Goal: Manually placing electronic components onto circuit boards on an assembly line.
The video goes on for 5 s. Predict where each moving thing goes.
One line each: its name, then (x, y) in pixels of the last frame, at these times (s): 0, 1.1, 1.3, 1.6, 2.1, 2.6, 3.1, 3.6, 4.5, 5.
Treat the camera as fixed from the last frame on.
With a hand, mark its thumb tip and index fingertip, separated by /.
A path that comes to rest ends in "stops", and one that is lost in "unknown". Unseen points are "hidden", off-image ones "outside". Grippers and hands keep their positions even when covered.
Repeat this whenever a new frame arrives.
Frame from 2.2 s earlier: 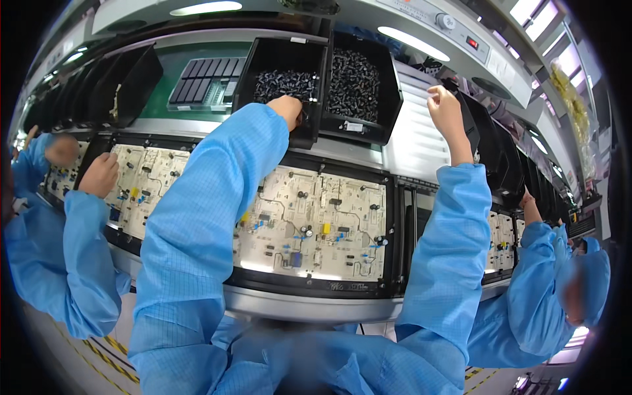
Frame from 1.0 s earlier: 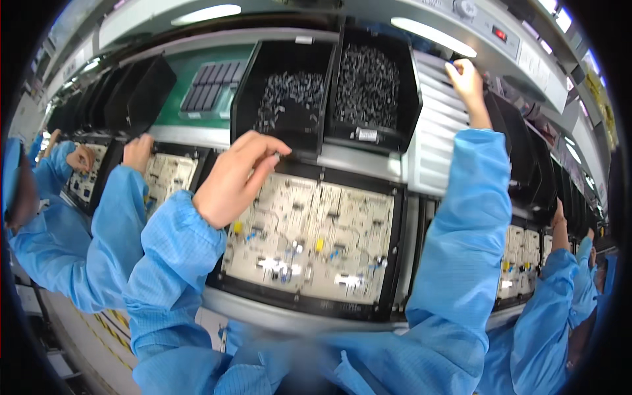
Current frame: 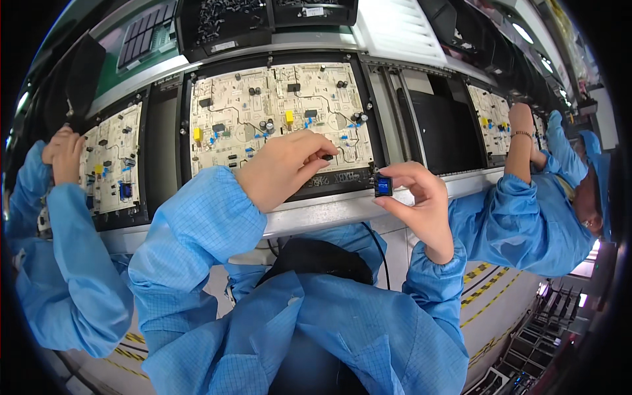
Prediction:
blue transformer component: (383, 185) (359, 144) (356, 144) (358, 147) (344, 149) stops
small black capacitor: (327, 157) (326, 139) (326, 139) (338, 149) (341, 155) (336, 153) hidden hidden hidden hidden
empty grooved white foam tray: (397, 28) (397, 28) (397, 28) (397, 28) (413, 28) (415, 35) (453, 24) (563, 50) hidden hidden
left hand: (322, 165)/(332, 152) (324, 146)/(327, 135) (327, 148)/(326, 136) (336, 159)/(338, 147) (338, 163)/(341, 152) (336, 160)/(335, 151) (336, 159)/(337, 152) (333, 158)/(333, 154) (367, 19)/(361, 13) outside
right hand: (380, 201)/(383, 174) (365, 156)/(364, 136) (362, 156)/(361, 137) (363, 158)/(362, 135) (413, 73)/(419, 53) (411, 69)/(412, 52) (457, 44)/(462, 40) (580, 165)/(585, 167) unknown

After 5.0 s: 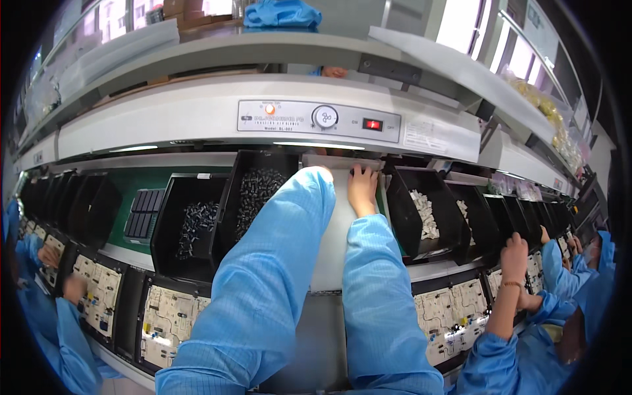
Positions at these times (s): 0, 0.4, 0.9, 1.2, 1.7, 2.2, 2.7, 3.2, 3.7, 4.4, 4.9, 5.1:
flat white foam sheet: (334, 232) (334, 232) (334, 232) (334, 232) (334, 232) (334, 232) (383, 225) (384, 239) (542, 20) (492, 92) stops
handful of blue transformer components: (382, 180) (384, 178) (356, 231) (330, 276) (237, 288) (164, 230) hidden hidden hidden (143, 192) stops
left hand: (317, 182)/(318, 172) (347, 176)/(345, 168) (399, 194)/(396, 193) (336, 262)/(340, 277) (224, 253)/(254, 269) (159, 211)/(170, 214) (172, 191)/(168, 187) (166, 176)/(164, 167) (119, 141)/(124, 133) (127, 67)/(133, 72) (123, 66)/(130, 69) (119, 77)/(102, 72)
right hand: (347, 179)/(350, 168) (382, 181)/(388, 174) (395, 184)/(400, 175) (393, 175)/(401, 169) (246, 278)/(232, 266) (180, 257)/(161, 244) (364, 298)/(365, 268) (427, 316)/(431, 305) unknown

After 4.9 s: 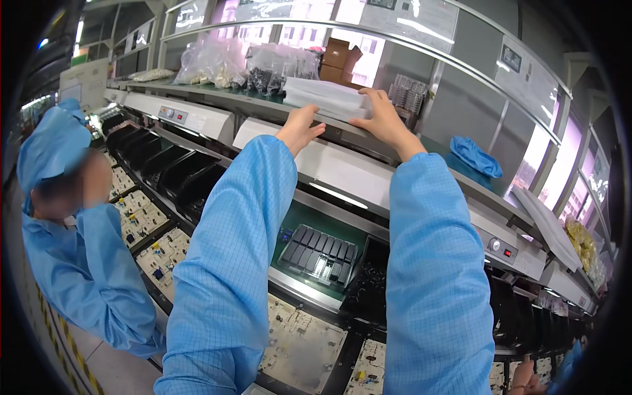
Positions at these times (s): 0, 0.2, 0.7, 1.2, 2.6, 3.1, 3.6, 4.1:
stack of white foam trays of blue components: (328, 101) (331, 100) (337, 99) (317, 106) (298, 122) (315, 127) (430, 177) (493, 325)
left hand: (315, 107)/(308, 111) (300, 114)/(277, 94) (320, 95)/(286, 108) (288, 69)/(295, 82) (238, 93)/(243, 94) (248, 96)/(254, 97) (412, 160)/(386, 147) (487, 355)/(466, 315)
right hand: (351, 125)/(362, 92) (358, 124)/(355, 90) (367, 118)/(359, 90) (339, 128)/(343, 91) (363, 102)/(359, 113) (395, 118)/(390, 125) (519, 185)/(503, 185) (539, 330)/(531, 319)

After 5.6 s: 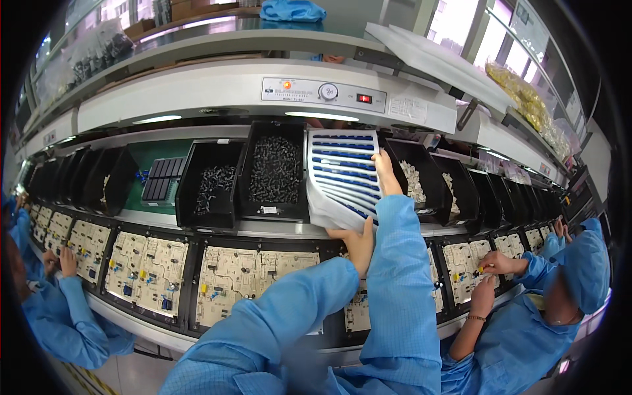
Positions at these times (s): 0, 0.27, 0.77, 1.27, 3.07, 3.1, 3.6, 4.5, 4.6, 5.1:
stack of white foam trays of blue components: (344, 178) (337, 181) (335, 179) (341, 181) (373, 209) stops
blue transformer component: hidden hidden hidden hidden (352, 204) (353, 205) (354, 202) (400, 315) stops
left hand: (365, 217)/(327, 226) (350, 206)/(326, 233) (345, 200)/(348, 196) (348, 196)/(361, 196) (254, 205)/(250, 198) (255, 206)/(252, 200) (249, 198)/(249, 196) (313, 333)/(323, 336) (312, 330)/(325, 332) (330, 331)/(339, 332)
right hand: (370, 152)/(368, 145) (358, 158)/(350, 148) outside (392, 222)/(381, 226) (352, 207)/(351, 199) (352, 208)/(351, 200) (354, 207)/(357, 198) (395, 316)/(407, 308) stops

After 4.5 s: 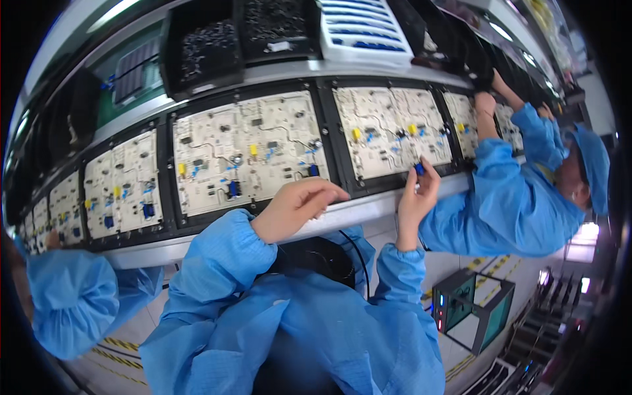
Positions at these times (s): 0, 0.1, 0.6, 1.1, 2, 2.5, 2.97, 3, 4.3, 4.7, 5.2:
blue transformer component: (420, 169) (422, 169) (421, 169) (417, 174) (405, 158) (406, 157) (417, 165) (416, 164) (403, 157) stops
small black capacitor: hidden hidden hidden (375, 163) (382, 173) (384, 167) (388, 165) (388, 165) (395, 153) (398, 162) (393, 163)
left hand: (330, 193)/(341, 195) (328, 189)/(342, 190) (347, 189)/(357, 190) (370, 164)/(377, 160) (382, 178)/(386, 170) (385, 170)/(389, 165) (389, 169)/(394, 163) (389, 168)/(394, 163) (392, 158)/(396, 156) (397, 166)/(400, 157) (391, 170)/(393, 159)
right hand: (412, 171)/(425, 163) (416, 171)/(428, 163) (414, 171)/(425, 163) (409, 179)/(421, 163) (404, 167)/(407, 149) (410, 165)/(409, 148) (409, 166)/(412, 160) (408, 166)/(411, 159) (385, 78)/(379, 62) (323, 27)/(319, 23) (394, 67)/(398, 60)

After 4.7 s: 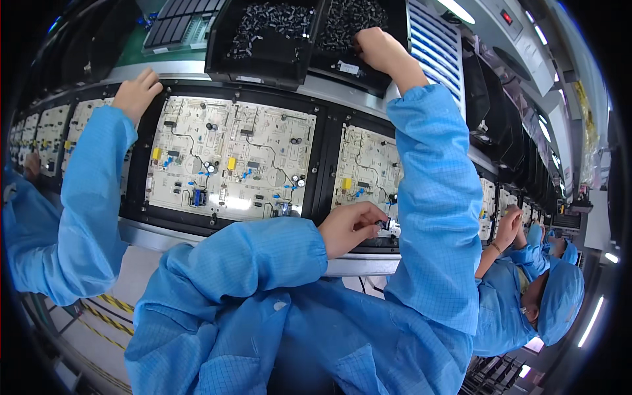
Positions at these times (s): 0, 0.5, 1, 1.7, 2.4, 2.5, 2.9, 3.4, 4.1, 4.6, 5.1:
small black capacitor: hidden (419, 117) (411, 134) (410, 138) (400, 147) (395, 149) (383, 151) (387, 156) hidden hidden hidden
blue transformer component: hidden hidden hidden hidden hidden hidden hidden hidden (163, 22) (173, 29) (205, 161)
left hand: (376, 229)/(383, 220) (368, 229)/(375, 220) (364, 225)/(370, 218) (364, 223)/(370, 217) (365, 227)/(371, 220) (364, 228)/(372, 220) (364, 224)/(370, 209) (183, 36)/(180, 29) (167, 29)/(162, 21) (163, 30)/(169, 27) (187, 142)/(220, 151)
right hand: (360, 50)/(359, 44) (417, 124)/(424, 118) (411, 139)/(417, 134) (411, 142)/(416, 137) (406, 148)/(407, 142) (399, 152)/(399, 146) (387, 154)/(386, 150) (390, 159)/(393, 156) (378, 130)/(382, 119) (295, 35)/(292, 30) (311, 46)/(312, 45)

